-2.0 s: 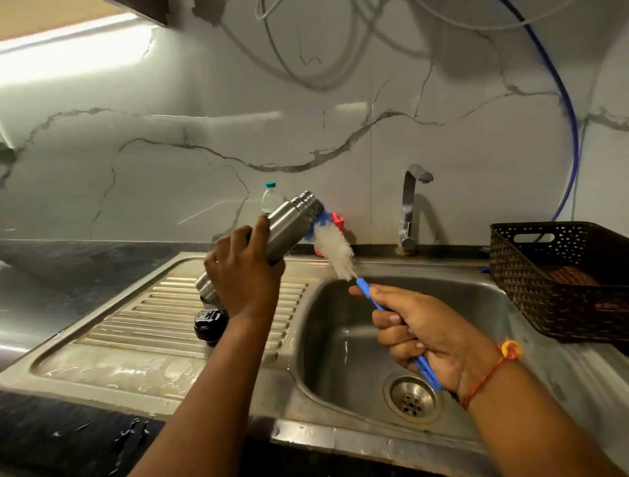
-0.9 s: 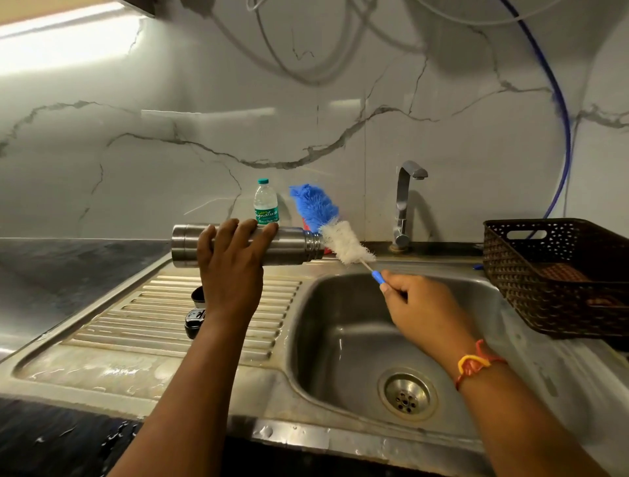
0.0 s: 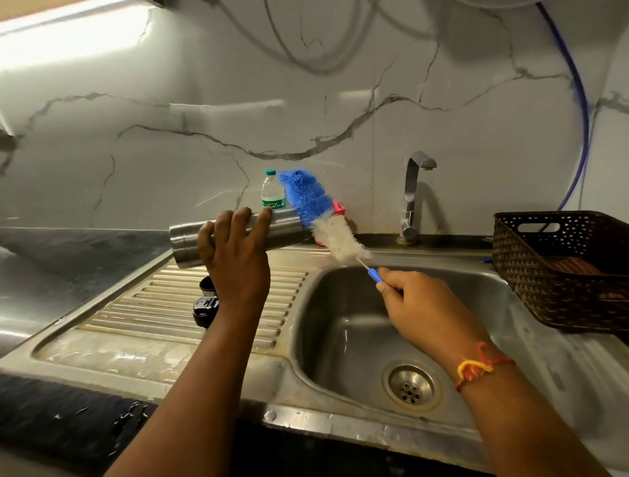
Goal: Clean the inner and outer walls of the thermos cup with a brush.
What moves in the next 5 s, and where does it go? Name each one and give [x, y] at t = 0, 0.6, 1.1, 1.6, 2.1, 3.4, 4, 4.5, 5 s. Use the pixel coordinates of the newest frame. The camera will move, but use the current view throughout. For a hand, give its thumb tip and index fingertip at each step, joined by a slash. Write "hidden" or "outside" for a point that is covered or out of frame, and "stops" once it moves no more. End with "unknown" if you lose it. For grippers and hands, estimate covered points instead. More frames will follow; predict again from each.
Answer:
stainless steel thermos: [243, 236] [252, 233] [263, 230] [242, 234] [227, 234] [280, 222] [295, 239] [341, 238] [349, 240]
blue and white bottle brush: [354, 254] [350, 256] [346, 254] [362, 241] [346, 258] [351, 245] [361, 239] [382, 235] [409, 224]
left hand: [254, 243]/[259, 208] [266, 245]/[251, 205] [270, 248]/[256, 205] [255, 247]/[243, 206] [243, 246]/[234, 206] [307, 233]/[267, 209] [292, 220]/[291, 225] [345, 261]/[334, 228] [341, 277]/[326, 243]
right hand: [378, 280]/[369, 267] [371, 274]/[354, 276] [369, 274]/[349, 274] [382, 266]/[363, 265] [371, 281]/[352, 280] [366, 272]/[349, 271] [344, 273]/[351, 268] [342, 268]/[360, 252] [372, 247]/[390, 244]

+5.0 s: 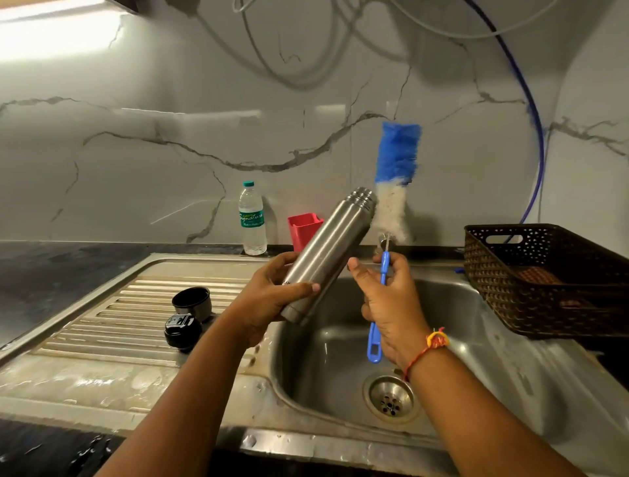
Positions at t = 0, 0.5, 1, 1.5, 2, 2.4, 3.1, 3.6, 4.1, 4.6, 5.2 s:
stainless steel thermos: [329, 254] [349, 259] [314, 249] [297, 250] [224, 239] [238, 239] [240, 239] [246, 242] [223, 235] [255, 234] [248, 234]
blue and white bottle brush: [388, 238] [429, 248] [410, 235] [386, 235] [328, 261] [326, 275] [326, 286] [324, 280] [346, 275] [328, 282] [324, 277]
left hand: [322, 291]/[307, 256] [322, 304]/[315, 257] [266, 244]/[262, 241] [281, 250]/[275, 244] [220, 236]/[203, 237] [240, 237]/[223, 232] [236, 235]/[222, 233] [248, 240]/[235, 239] [222, 233]/[207, 236] [261, 240]/[242, 229] [253, 242]/[234, 229]
right hand: [352, 260]/[369, 257] [377, 252]/[401, 254] [363, 257]/[387, 252] [360, 258]/[367, 257] [342, 274]/[330, 284] [340, 288]/[331, 299] [337, 296]/[328, 310] [335, 293]/[326, 306] [358, 288]/[341, 302] [343, 294]/[316, 297] [341, 288]/[314, 292]

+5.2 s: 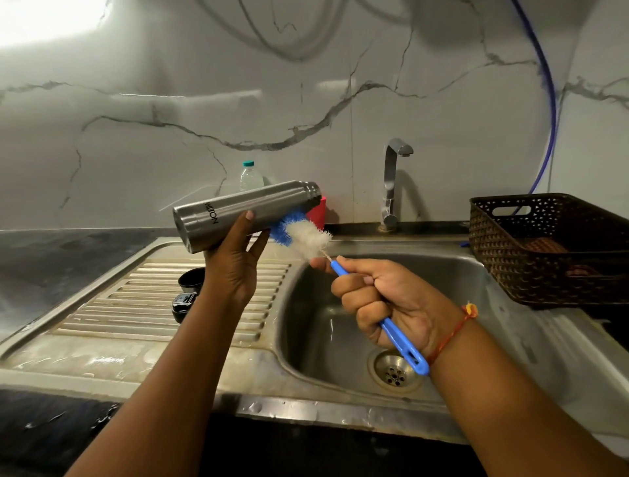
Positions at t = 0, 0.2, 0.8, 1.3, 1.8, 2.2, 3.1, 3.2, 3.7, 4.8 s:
stainless steel thermos: [248, 212] [251, 210] [247, 216] [263, 218] [281, 218] [277, 210] [271, 214] [288, 217] [271, 208] [284, 204]
blue and white bottle brush: [322, 251] [328, 258] [365, 238] [334, 253] [340, 247] [336, 251] [333, 261] [329, 263] [329, 280] [325, 276]
left hand: [252, 220]/[234, 209] [251, 217]/[236, 207] [247, 219]/[228, 211] [236, 211]/[232, 217] [252, 219]/[232, 222] [244, 218]/[233, 221] [223, 212]/[230, 221] [238, 213]/[242, 220] [226, 210]/[229, 216] [247, 206]/[257, 208]
right hand: [340, 261]/[313, 266] [343, 269]/[320, 273] [369, 258]/[352, 262] [343, 265]/[333, 261] [351, 262]/[343, 256] [345, 268]/[335, 267] [346, 273]/[335, 283] [341, 274]/[331, 283] [340, 286]/[332, 299] [337, 285]/[328, 298]

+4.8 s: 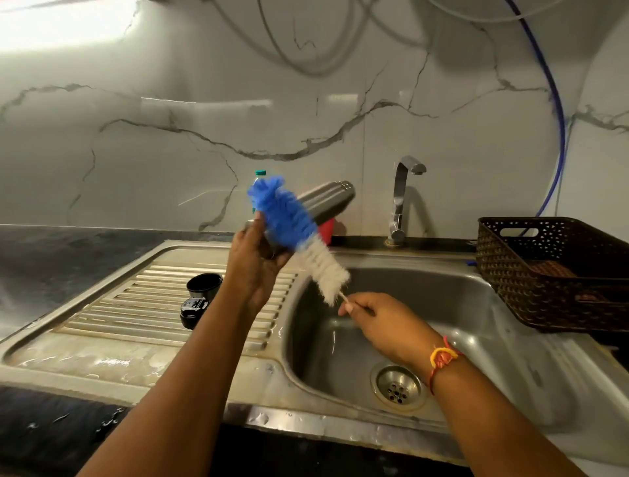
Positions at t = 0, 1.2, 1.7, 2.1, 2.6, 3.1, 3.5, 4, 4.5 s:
stainless steel thermos: [298, 214] [360, 252] [358, 257] [345, 239] [265, 211] [290, 218] [275, 210] [300, 221] [283, 218]
blue and white bottle brush: [336, 288] [387, 243] [390, 246] [387, 241] [325, 273] [334, 277] [336, 268] [333, 266] [343, 277]
left hand: [262, 216]/[271, 218] [328, 287]/[322, 238] [336, 292]/[328, 243] [314, 250]/[298, 227] [242, 227]/[229, 219] [266, 234]/[256, 219] [243, 229]/[233, 218] [266, 235]/[256, 220] [252, 231]/[242, 216]
right hand: [348, 298]/[338, 310] [360, 255]/[353, 278] [359, 256]/[357, 280] [369, 247]/[355, 270] [337, 284]/[331, 296] [345, 285]/[336, 297] [354, 275]/[339, 295] [339, 283]/[330, 285] [348, 290]/[340, 288]

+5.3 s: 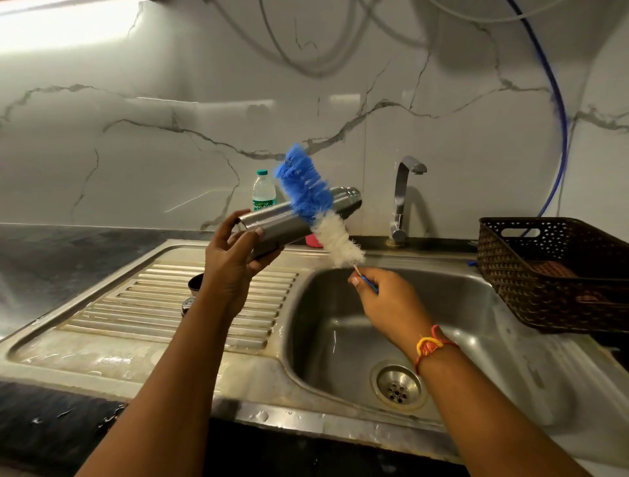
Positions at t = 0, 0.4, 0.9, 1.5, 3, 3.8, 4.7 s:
stainless steel thermos: [295, 220] [287, 220] [291, 222] [283, 221] [361, 257] [362, 256] [269, 207]
blue and white bottle brush: [352, 261] [355, 265] [371, 255] [399, 244] [389, 245] [416, 249] [322, 271]
left hand: [254, 232]/[246, 215] [249, 232]/[241, 215] [250, 236]/[245, 217] [241, 237]/[237, 219] [322, 295]/[320, 247] [322, 251]/[327, 251] [243, 226]/[235, 218]
right hand: [356, 280]/[350, 275] [360, 282]/[353, 279] [376, 273]/[368, 272] [404, 259]/[394, 263] [367, 253]/[362, 281] [367, 249]/[368, 268] [332, 283]/[330, 297]

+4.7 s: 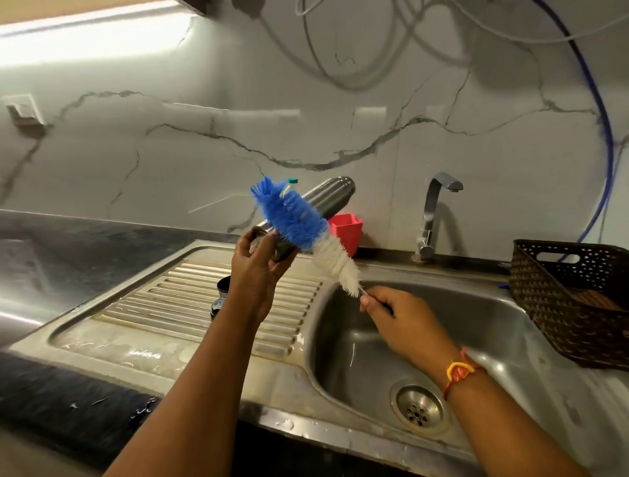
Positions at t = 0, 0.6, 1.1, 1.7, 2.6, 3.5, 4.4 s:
stainless steel thermos: [303, 215] [327, 222] [316, 216] [329, 220] [344, 233] [326, 228] [318, 230]
blue and white bottle brush: [353, 282] [353, 292] [354, 295] [353, 291] [366, 284] [379, 280] [392, 278]
left hand: [278, 232]/[268, 225] [293, 236]/[285, 226] [288, 239]/[278, 227] [301, 245]/[289, 226] [306, 249]/[294, 231] [294, 246]/[283, 228] [284, 242]/[273, 228]
right hand: [363, 296]/[360, 310] [360, 302]/[351, 316] [364, 305]/[353, 315] [364, 302]/[353, 316] [373, 294]/[361, 308] [385, 290]/[374, 306] [400, 290]/[389, 307]

